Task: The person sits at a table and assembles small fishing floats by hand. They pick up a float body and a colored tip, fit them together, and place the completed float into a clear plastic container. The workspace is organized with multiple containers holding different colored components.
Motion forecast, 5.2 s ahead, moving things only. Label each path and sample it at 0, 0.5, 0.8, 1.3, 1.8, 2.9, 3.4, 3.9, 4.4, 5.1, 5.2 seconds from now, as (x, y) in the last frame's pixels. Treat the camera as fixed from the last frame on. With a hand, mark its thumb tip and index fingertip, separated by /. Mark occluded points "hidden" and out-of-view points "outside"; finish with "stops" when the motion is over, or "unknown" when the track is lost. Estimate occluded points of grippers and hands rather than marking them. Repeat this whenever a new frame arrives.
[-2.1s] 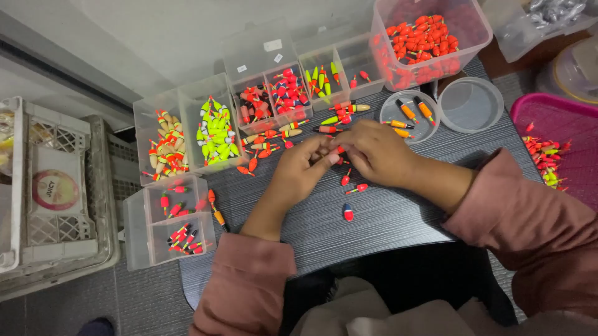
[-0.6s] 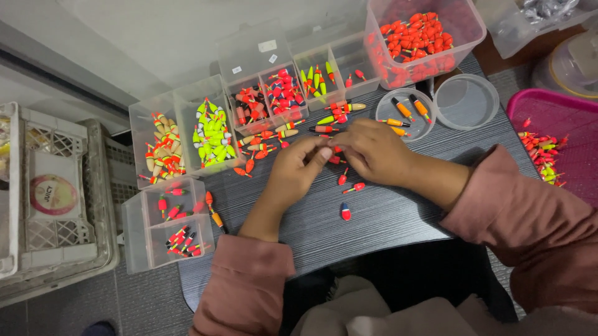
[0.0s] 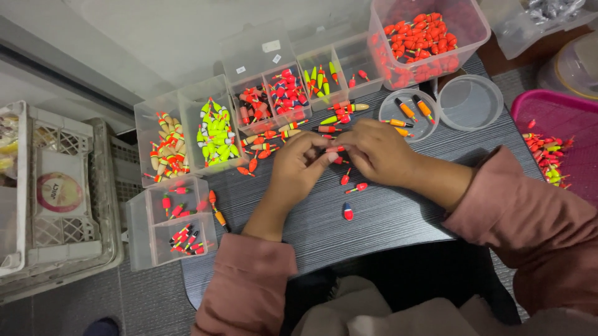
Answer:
salmon and black float: (335, 149) (337, 149) (338, 149) (297, 119) hidden hidden hidden hidden hidden hidden hidden
left hand: (334, 154)/(330, 145) (334, 152)/(334, 143) (333, 149)/(339, 144) (290, 132)/(289, 123) (237, 122)/(224, 107) (214, 156)/(215, 157) (230, 158)/(229, 147) (251, 135)/(245, 124) (307, 142)/(308, 130) (311, 139)/(309, 131) (312, 140)/(308, 130)
right hand: (345, 146)/(335, 142) (345, 146)/(335, 142) (345, 146)/(335, 141) (342, 142)/(333, 135) (341, 141)/(333, 131) (255, 201)/(240, 169) (279, 194)/(268, 171) (342, 127)/(336, 121) (329, 135)/(331, 124) (322, 138)/(324, 141) (322, 137)/(322, 139)

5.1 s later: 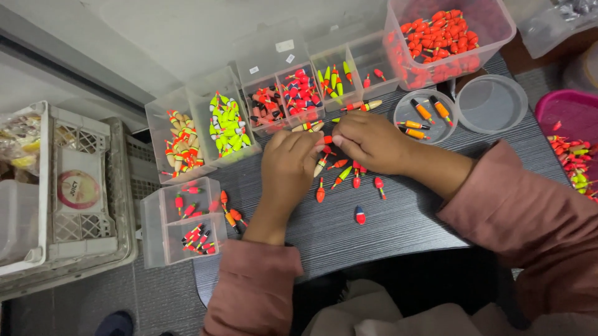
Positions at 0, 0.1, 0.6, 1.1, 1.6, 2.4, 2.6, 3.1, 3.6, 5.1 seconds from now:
left hand: (324, 141)/(322, 133) (326, 142)/(322, 132) (327, 143)/(324, 133) (331, 147)/(327, 136) (330, 147)/(329, 137) (330, 147)/(329, 140) (333, 150)/(328, 141) (332, 150)/(328, 140) (332, 148)/(330, 141) (336, 149)/(332, 137)

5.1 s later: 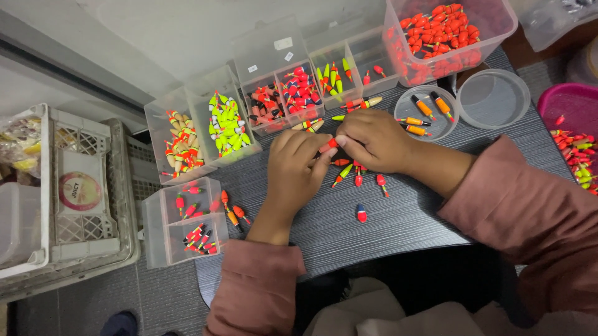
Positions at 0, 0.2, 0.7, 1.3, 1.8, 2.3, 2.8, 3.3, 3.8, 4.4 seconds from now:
salmon and black float: hidden hidden hidden hidden hidden hidden hidden (349, 114) (331, 130) (326, 138)
yellow float with red band: (339, 118) (339, 118) (339, 118) (339, 118) (339, 118) (339, 118) (339, 130) (328, 144) stops
left hand: (335, 148)/(331, 136) (330, 146)/(335, 134) (333, 148)/(333, 134) (328, 147)/(329, 137) (260, 125)/(245, 109) (271, 128)/(274, 122) (282, 134)/(285, 126) (285, 135)/(288, 126) (315, 144)/(319, 135) (314, 142)/(318, 135)
right hand: (338, 139)/(340, 142) (339, 138)/(340, 141) (341, 138)/(341, 142) (340, 136)/(337, 140) (340, 134)/(332, 130) (348, 116)/(348, 110) (349, 115)/(348, 104) (350, 121)/(356, 109) (340, 136)/(339, 126) (330, 141)/(331, 131)

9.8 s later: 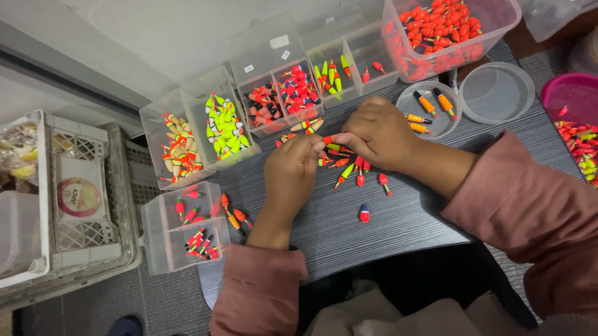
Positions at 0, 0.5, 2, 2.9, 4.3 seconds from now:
left hand: (322, 140)/(325, 143) (255, 126)/(259, 124) (324, 155)/(321, 146) (333, 154)/(329, 145) (322, 147)/(322, 136)
right hand: (336, 139)/(345, 135) (339, 131)/(333, 113) (330, 154)/(334, 146) (334, 144)/(334, 136) (333, 136)/(340, 134)

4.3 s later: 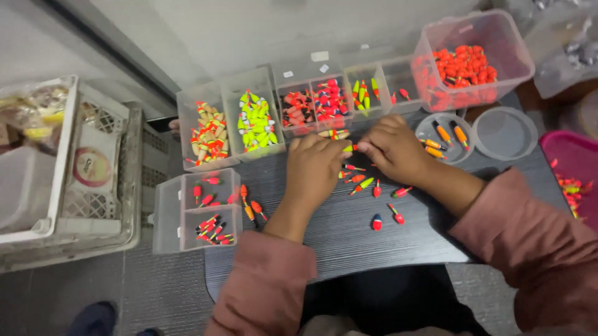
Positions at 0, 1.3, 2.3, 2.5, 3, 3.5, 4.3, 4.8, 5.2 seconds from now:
left hand: (348, 154)/(349, 145) (356, 157)/(352, 145) (357, 157)/(352, 143) (356, 155)/(353, 146) (356, 156)/(355, 142) (355, 156)/(356, 144) (354, 152)/(353, 144) (359, 158)/(356, 143) (358, 158)/(360, 148)
right hand: (358, 146)/(363, 146) (366, 142)/(370, 147) (366, 142)/(374, 151) (365, 143)/(372, 152) (364, 145)/(369, 152) (366, 141)/(371, 150) (367, 140)/(370, 148) (365, 144)/(369, 153) (364, 151)/(368, 156)

